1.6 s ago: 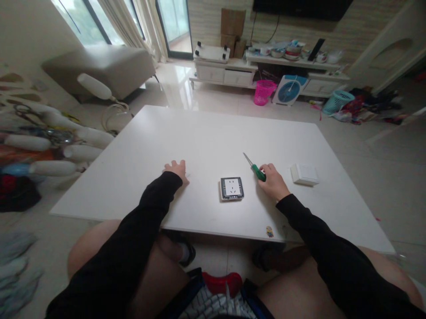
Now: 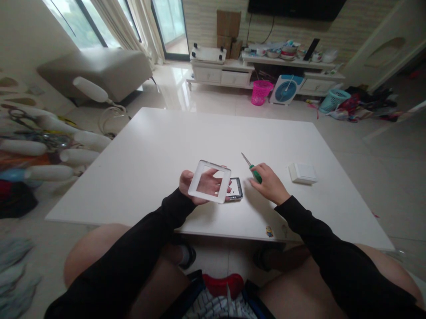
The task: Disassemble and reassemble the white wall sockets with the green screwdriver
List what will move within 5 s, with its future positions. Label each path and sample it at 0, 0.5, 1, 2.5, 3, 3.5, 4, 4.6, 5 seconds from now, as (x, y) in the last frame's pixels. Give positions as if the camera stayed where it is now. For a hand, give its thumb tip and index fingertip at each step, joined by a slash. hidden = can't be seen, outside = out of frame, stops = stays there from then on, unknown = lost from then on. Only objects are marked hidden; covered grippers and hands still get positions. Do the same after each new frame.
white square socket cover frame: (210, 182) (212, 174) (206, 164) (230, 207) (230, 199) (231, 186) stops
left hand: (194, 174)/(224, 168) (198, 169)/(221, 163) (193, 160)/(210, 153) (226, 225)/(243, 184) (225, 212)/(242, 182) (230, 199)/(228, 169) (227, 203)/(231, 175) stops
right hand: (251, 179)/(250, 173) (250, 180)/(249, 175) (250, 180)/(249, 176) (241, 203)/(242, 197) (239, 192)/(245, 198) (242, 184)/(246, 188) (238, 203)/(234, 178) stops

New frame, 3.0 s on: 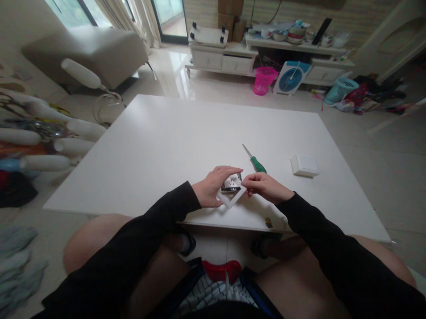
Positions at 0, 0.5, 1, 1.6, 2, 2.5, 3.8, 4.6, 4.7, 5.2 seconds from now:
wall socket body with box: (231, 182) (231, 182) (231, 182) (232, 182) (232, 181) (231, 181) (239, 177) (241, 178) (241, 177) (236, 177)
white square socket cover frame: (230, 191) (231, 177) (231, 180) (231, 181) (231, 180) (231, 182) (238, 172) (239, 174) (239, 174) (235, 179)
left hand: (224, 203)/(243, 173) (230, 191)/(229, 159) (227, 195)/(231, 166) (226, 194)/(229, 168) (227, 194)/(229, 167) (226, 196)/(228, 170) (229, 178)/(229, 165) (230, 183)/(230, 166) (230, 184)/(229, 164) (227, 167)/(229, 161)
right hand: (239, 184)/(245, 190) (243, 176)/(246, 180) (238, 195)/(234, 169) (236, 193)/(232, 169) (237, 193)/(232, 169) (237, 193)/(234, 172) (246, 175)/(244, 167) (249, 182)/(249, 165) (250, 183)/(249, 164) (244, 198)/(250, 163)

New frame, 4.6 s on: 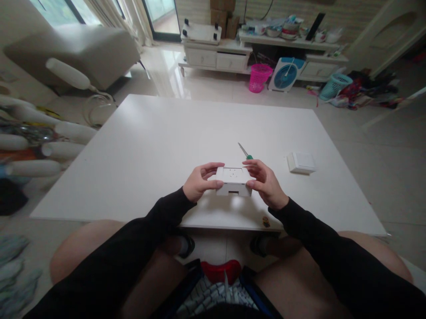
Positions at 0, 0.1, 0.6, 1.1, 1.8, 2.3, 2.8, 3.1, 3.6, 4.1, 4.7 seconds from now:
wall socket body with box: (234, 180) (234, 179) (230, 179) (234, 176) (232, 177) (234, 180) (232, 183) (230, 184) (241, 188) (303, 180) (303, 184)
white square socket cover frame: (234, 175) (234, 175) (230, 179) (233, 183) (232, 184) (234, 186) (232, 185) (230, 185) (242, 188) (305, 179) (305, 182)
left hand: (224, 185)/(224, 166) (224, 185)/(224, 164) (221, 168)/(223, 161) (222, 176)/(222, 163) (221, 179)/(219, 168) (221, 178)/(219, 169) (226, 172)/(223, 170) (226, 173)/(222, 172) (234, 179)/(229, 175) (233, 196)/(234, 193) (232, 209)/(236, 206)
right hand: (244, 183)/(244, 165) (244, 184)/(244, 164) (239, 199)/(245, 162) (244, 180)/(244, 163) (240, 187)/(243, 168) (241, 182)/(244, 173) (239, 171)/(241, 177) (228, 201)/(232, 168) (246, 202)/(238, 178) (312, 194)/(299, 172) (301, 197)/(299, 171)

